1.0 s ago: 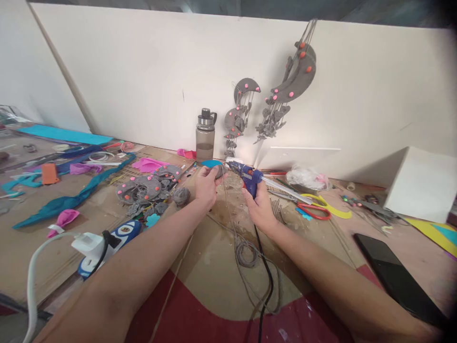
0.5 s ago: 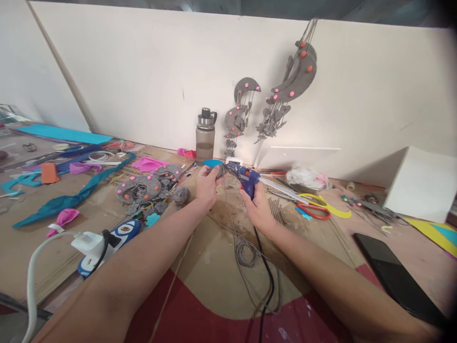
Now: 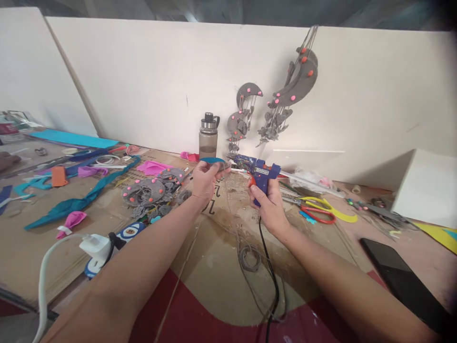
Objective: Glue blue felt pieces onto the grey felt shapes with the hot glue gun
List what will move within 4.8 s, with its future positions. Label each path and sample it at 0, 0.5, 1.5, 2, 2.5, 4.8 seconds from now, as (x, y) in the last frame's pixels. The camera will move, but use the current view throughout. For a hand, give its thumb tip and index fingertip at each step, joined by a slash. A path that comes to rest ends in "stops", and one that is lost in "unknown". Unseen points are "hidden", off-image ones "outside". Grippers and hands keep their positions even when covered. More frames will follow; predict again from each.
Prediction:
blue hot glue gun: (259, 172) (296, 152) (290, 160) (290, 160) (290, 160) (259, 197)
blue and grey felt shape with string: (214, 164) (232, 173) (231, 174) (232, 174) (231, 173) (243, 161)
left hand: (220, 162)/(218, 164) (238, 178)/(240, 167) (240, 181)/(239, 168) (241, 180)/(239, 168) (241, 180)/(239, 167) (249, 166)/(243, 168)
right hand: (252, 188)/(253, 176) (299, 170)/(293, 163) (292, 176)/(285, 170) (291, 176)/(285, 170) (292, 176)/(287, 171) (259, 171)/(259, 177)

